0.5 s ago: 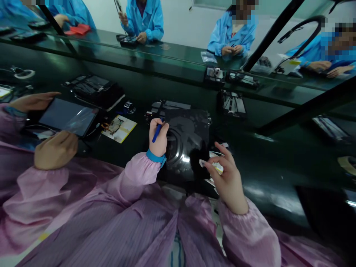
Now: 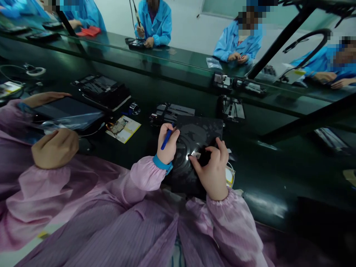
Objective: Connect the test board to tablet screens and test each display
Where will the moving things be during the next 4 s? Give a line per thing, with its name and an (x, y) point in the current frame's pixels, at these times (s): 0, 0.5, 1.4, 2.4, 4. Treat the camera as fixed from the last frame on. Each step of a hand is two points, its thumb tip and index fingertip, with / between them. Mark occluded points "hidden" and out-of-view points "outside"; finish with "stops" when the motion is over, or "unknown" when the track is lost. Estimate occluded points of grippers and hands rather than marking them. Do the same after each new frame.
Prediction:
black tablet screen assembly: (195, 154) (193, 153) (184, 148) (170, 162) (167, 162)
blue plastic pry tool: (167, 139) (165, 138) (145, 137) (145, 150) (137, 156)
small white sticker: (196, 155) (194, 154) (180, 148) hidden hidden
left hand: (178, 131)/(171, 131) (176, 131)/(169, 132) (153, 127)/(148, 129) (149, 149)/(146, 145) (146, 151)/(137, 150)
right hand: (192, 156)/(204, 148) (194, 152)/(212, 136) (197, 164)/(198, 158) (183, 178)/(201, 157) (192, 172)/(196, 165)

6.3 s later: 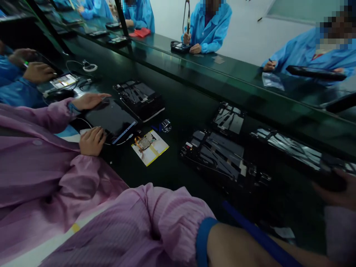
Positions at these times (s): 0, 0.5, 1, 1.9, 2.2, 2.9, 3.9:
blue plastic pry tool: hidden hidden outside (179, 196) (177, 186) (173, 167) (173, 167)
white paper log sheet: hidden hidden hidden hidden (236, 246) (228, 248) (229, 249)
white and orange pen: hidden hidden hidden hidden (239, 251) (202, 225) (181, 172)

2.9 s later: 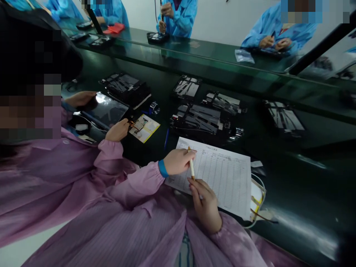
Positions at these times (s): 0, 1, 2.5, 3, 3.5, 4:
white and orange pen: (192, 167) (173, 139) (175, 140) (175, 140) (175, 141) (178, 139)
left hand: (191, 161)/(193, 161) (184, 152)/(180, 152) (182, 153)/(177, 153) (183, 154)/(177, 154) (184, 155)/(179, 154) (187, 154)/(181, 153)
right hand: (192, 187)/(185, 182) (179, 185)/(179, 174) stops

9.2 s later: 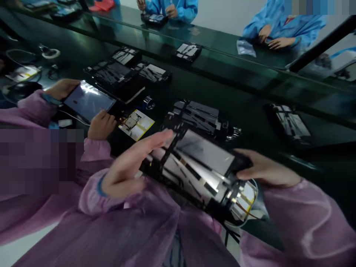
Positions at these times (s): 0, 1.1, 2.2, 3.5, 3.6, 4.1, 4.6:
black tablet screen assembly: (192, 167) (178, 172) (184, 174) (194, 170) (196, 176) (190, 169) (189, 163)
left hand: (145, 141)/(146, 133) (166, 157)/(172, 150) (181, 195)/(194, 183) (201, 184)/(205, 180) (202, 176)/(209, 172) (199, 156)/(202, 158) (233, 189)/(232, 188)
right hand: (235, 176)/(221, 158) (177, 194)/(177, 175) (227, 186)/(221, 190) (238, 178)/(233, 183) (248, 179)/(243, 183) (240, 190)/(234, 187) (240, 194)/(240, 188)

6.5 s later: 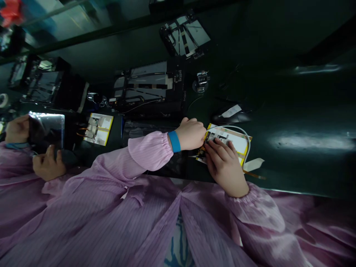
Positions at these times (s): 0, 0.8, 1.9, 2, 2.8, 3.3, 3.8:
test board with yellow-edged battery and cables: (225, 146) (224, 146) (225, 146) (225, 145) (224, 154) stops
left hand: (201, 138)/(198, 142) (201, 139)/(198, 142) (201, 139)/(199, 143) (201, 139)/(199, 142) (212, 166)/(215, 166) (208, 177)/(206, 175) (209, 179)/(202, 175)
right hand: (207, 155)/(202, 144) (206, 155)/(200, 144) (206, 155)/(202, 144) (206, 154)/(201, 144) (261, 214)/(237, 188) (225, 175)/(226, 184) (212, 174)/(212, 180)

